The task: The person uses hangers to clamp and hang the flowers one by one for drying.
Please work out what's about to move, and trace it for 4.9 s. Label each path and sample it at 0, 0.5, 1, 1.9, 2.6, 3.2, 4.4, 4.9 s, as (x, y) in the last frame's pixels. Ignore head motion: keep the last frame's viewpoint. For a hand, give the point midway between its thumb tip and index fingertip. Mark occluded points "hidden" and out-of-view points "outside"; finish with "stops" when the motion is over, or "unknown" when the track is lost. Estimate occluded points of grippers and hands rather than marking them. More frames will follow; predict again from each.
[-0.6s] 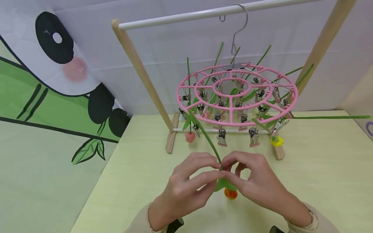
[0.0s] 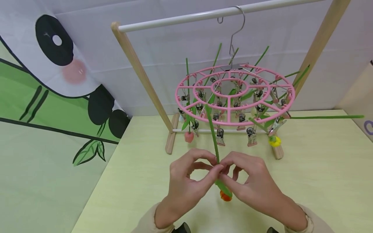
orange tulip with green stem: (219, 164) (214, 165) (211, 165) (213, 160) (213, 159) (217, 153) (223, 148) (230, 146)
left hand: (213, 163) (208, 163) (206, 162) (207, 159) (208, 157) (211, 150) (217, 142) (223, 140)
right hand: (211, 173) (232, 149) (243, 138) (249, 136) (255, 140) (252, 135) (253, 133) (249, 133)

